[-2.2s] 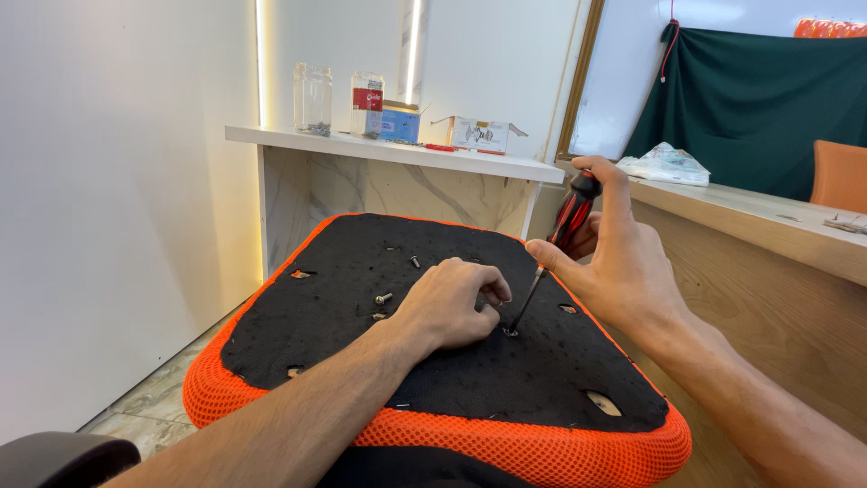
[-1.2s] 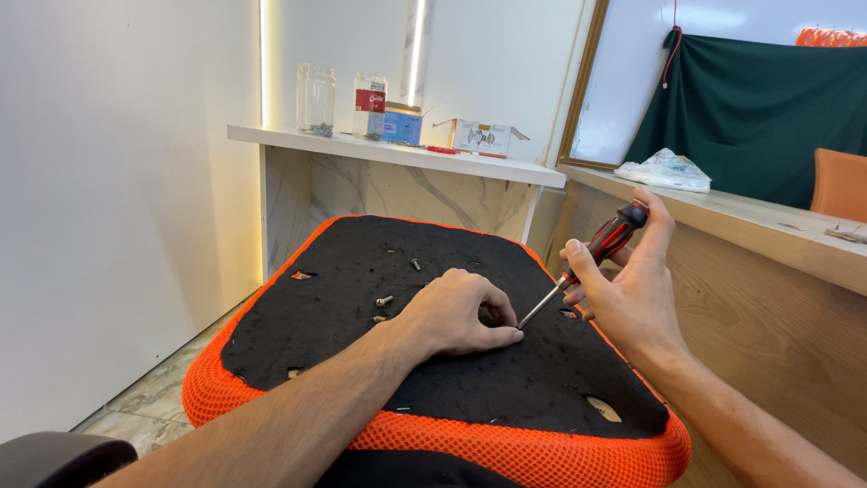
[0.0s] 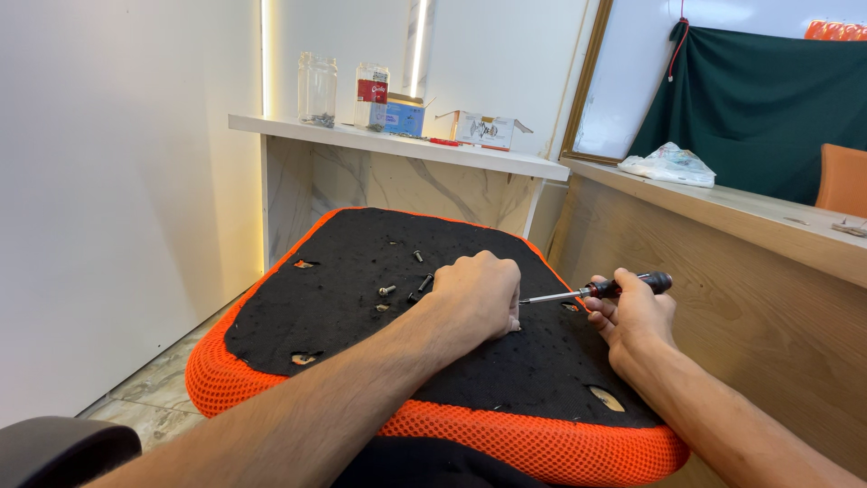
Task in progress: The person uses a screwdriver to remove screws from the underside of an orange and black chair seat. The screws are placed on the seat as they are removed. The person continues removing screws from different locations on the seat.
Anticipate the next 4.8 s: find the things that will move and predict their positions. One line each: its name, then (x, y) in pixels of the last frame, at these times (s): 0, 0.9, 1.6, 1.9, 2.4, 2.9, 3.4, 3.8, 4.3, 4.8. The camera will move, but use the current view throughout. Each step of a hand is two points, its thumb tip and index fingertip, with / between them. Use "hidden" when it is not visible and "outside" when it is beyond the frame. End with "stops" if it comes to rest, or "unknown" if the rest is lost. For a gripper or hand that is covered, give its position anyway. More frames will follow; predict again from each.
red and black screwdriver: (596, 290) (607, 288) (576, 292) (574, 291) (581, 287) (567, 288) (567, 289) (569, 290) (568, 289) (573, 283)
small black screw: hidden (506, 319) (497, 322) (501, 321) (507, 318) (485, 307) (486, 307) (489, 308) (484, 310) (482, 308)
left hand: (509, 332)/(504, 320) (505, 308)/(483, 304) (480, 325)/(486, 308) (488, 324)/(483, 312) (484, 318)/(485, 291) (489, 325)/(488, 294) (490, 326)/(487, 302) (490, 324)/(489, 306) (470, 317)/(475, 307) (470, 317)/(476, 300)
right hand: (623, 274)/(621, 282) (638, 279)/(633, 289) (597, 258)/(590, 275) (588, 265)/(588, 277) (603, 259)/(599, 274) (589, 261)/(583, 281) (590, 261)/(584, 282) (591, 262)/(586, 282) (591, 261)/(583, 278) (602, 259)/(597, 272)

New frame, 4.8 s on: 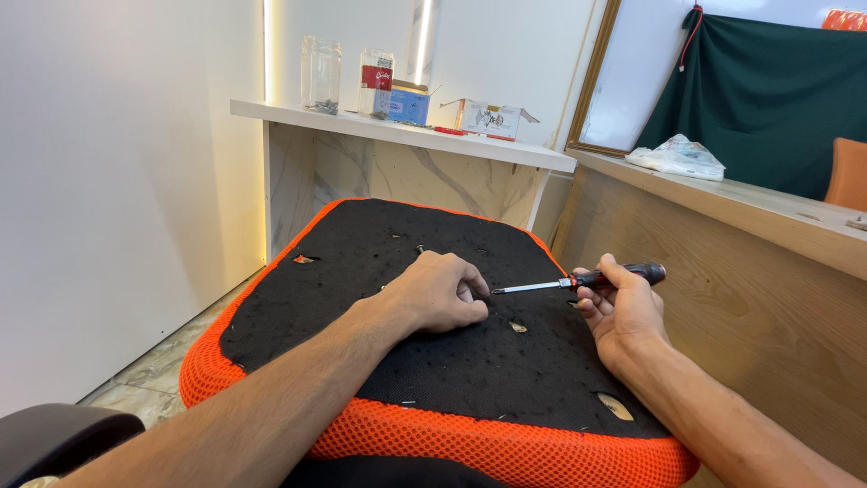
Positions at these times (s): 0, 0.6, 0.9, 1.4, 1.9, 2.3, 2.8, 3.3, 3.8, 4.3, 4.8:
red and black screwdriver: (580, 281) (573, 283) (576, 284) (570, 285) (569, 287) stops
left hand: (475, 313)/(480, 297) (470, 305)/(478, 299) (473, 311)/(481, 304) (485, 316)/(494, 285) (487, 318)/(497, 287) (486, 319)/(498, 290) stops
right hand: (609, 257)/(604, 270) (599, 256)/(592, 270) (602, 255)/(599, 270) (595, 255)/(590, 272) (595, 255)/(586, 275) (592, 255)/(585, 272) (588, 255)/(581, 273) stops

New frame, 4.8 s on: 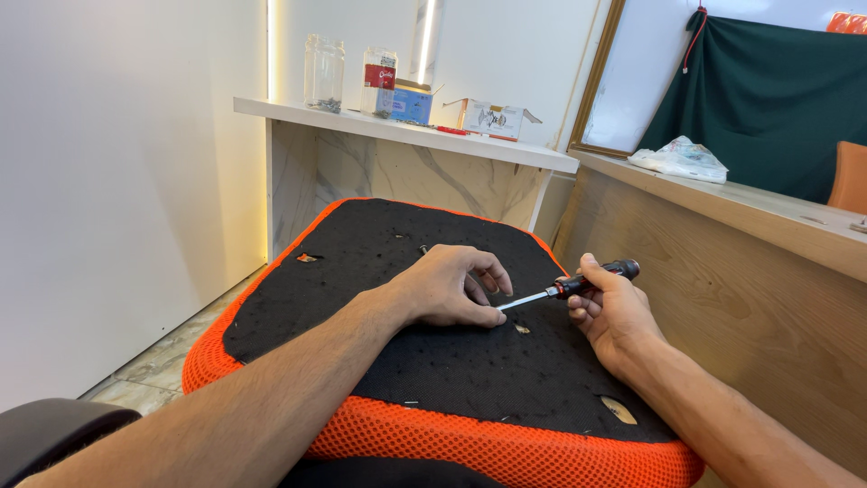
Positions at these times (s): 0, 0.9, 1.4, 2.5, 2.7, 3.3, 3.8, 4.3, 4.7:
red and black screwdriver: (568, 287) (568, 286) (569, 285) (565, 287) (568, 286) (573, 287) (588, 267) (571, 239) (641, 221)
right hand: (588, 256)/(585, 274) (590, 256)/(583, 277) (589, 257)/(585, 277) (583, 258)/(583, 278) (587, 259)/(587, 278) (593, 259)/(585, 278) (622, 222)/(605, 251) (551, 199)/(570, 203) (622, 197)/(618, 217)

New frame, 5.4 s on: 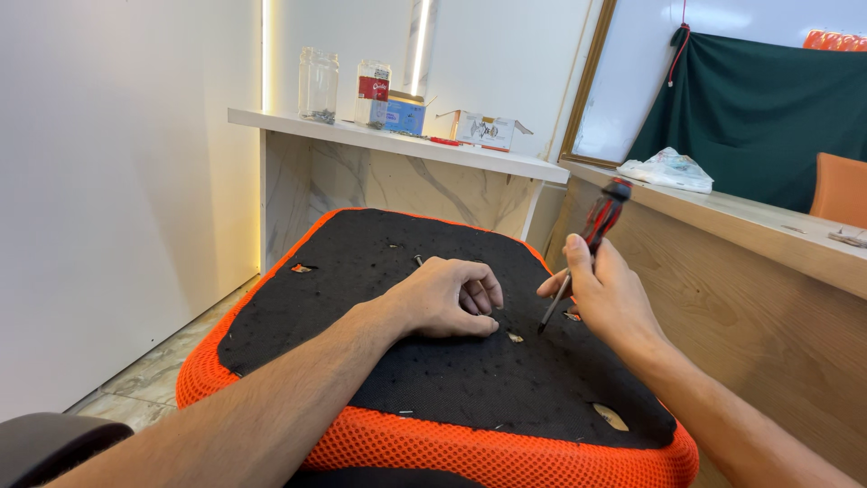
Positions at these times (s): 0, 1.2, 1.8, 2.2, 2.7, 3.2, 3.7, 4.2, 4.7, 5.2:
red and black screwdriver: (583, 255) (589, 264) (569, 270) (578, 284) (593, 279) (588, 290) (571, 280) (561, 280) stops
small black screw: hidden (486, 313) (498, 339) hidden hidden hidden hidden hidden hidden hidden
left hand: (492, 329)/(492, 307) (498, 297)/(496, 299) (517, 327)/(496, 315) (498, 325)/(492, 316) (477, 316)/(481, 303) (481, 314)/(466, 298) (485, 317)/(473, 303) (489, 321)/(467, 306) stops
right hand: (575, 236)/(568, 261) (578, 274)/(578, 264) (595, 268)/(564, 263) (575, 267)/(584, 268) (612, 253)/(578, 267) (606, 243)/(562, 275) (584, 260)/(573, 280) (575, 262)/(563, 280) stops

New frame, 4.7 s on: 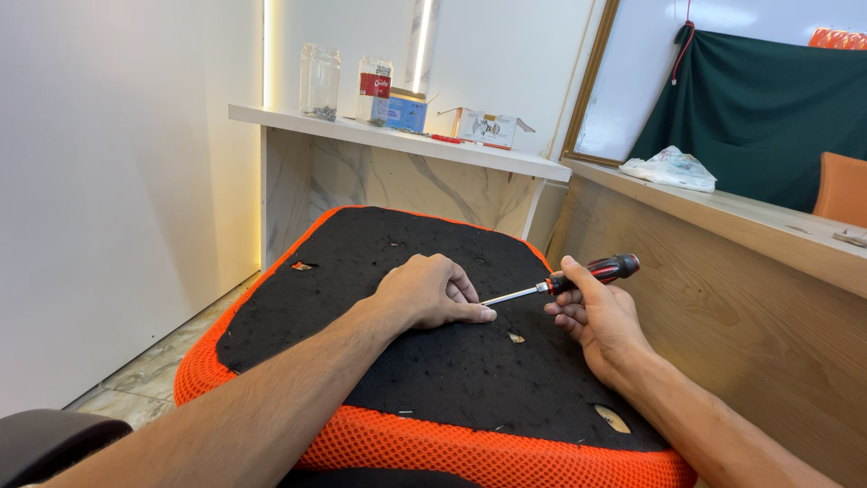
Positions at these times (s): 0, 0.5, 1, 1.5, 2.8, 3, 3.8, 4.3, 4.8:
red and black screwdriver: (558, 283) (561, 282) (562, 281) (561, 282) (572, 282) (569, 281) (587, 278) stops
small black screw: hidden hidden hidden hidden hidden hidden (492, 291) (507, 315) (511, 321)
left hand: (490, 321)/(467, 307) (492, 321)/(467, 307) (492, 321)/(466, 307) (493, 322)/(467, 309) (492, 319)/(469, 306) (478, 307)/(473, 301) (465, 299)/(474, 289) (486, 313)/(486, 307) (503, 324)/(489, 314)
right hand: (571, 261)/(562, 283) (576, 259)/(565, 283) (577, 258)/(564, 282) (575, 257)/(561, 282) (588, 257)/(573, 281) (585, 255)/(570, 280) (610, 257)/(591, 280) (602, 253)/(580, 277) (607, 248)/(583, 270)

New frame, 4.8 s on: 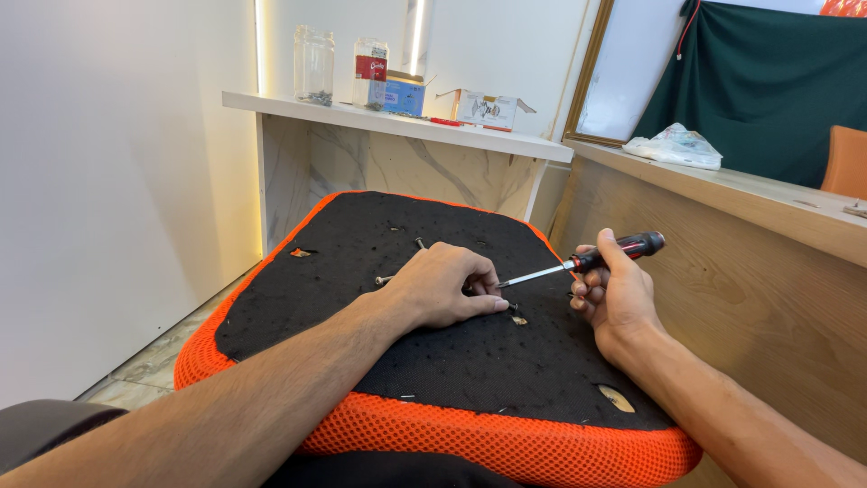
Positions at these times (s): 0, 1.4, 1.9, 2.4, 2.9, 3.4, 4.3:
red and black screwdriver: (584, 262) (608, 267) (607, 266) (605, 265) (602, 266) (590, 236) (606, 255)
left hand: (504, 309)/(490, 300) (526, 268)/(525, 281) (527, 305)/(503, 311) (509, 344)/(495, 323) (497, 301)/(492, 303) (492, 304)/(505, 297) (529, 319)/(536, 308)
right hand: (609, 231)/(584, 253) (640, 241)/(612, 260) (639, 240)/(611, 261) (635, 240)/(608, 260) (630, 237)/(604, 260) (562, 230)/(572, 224) (618, 234)/(596, 250)

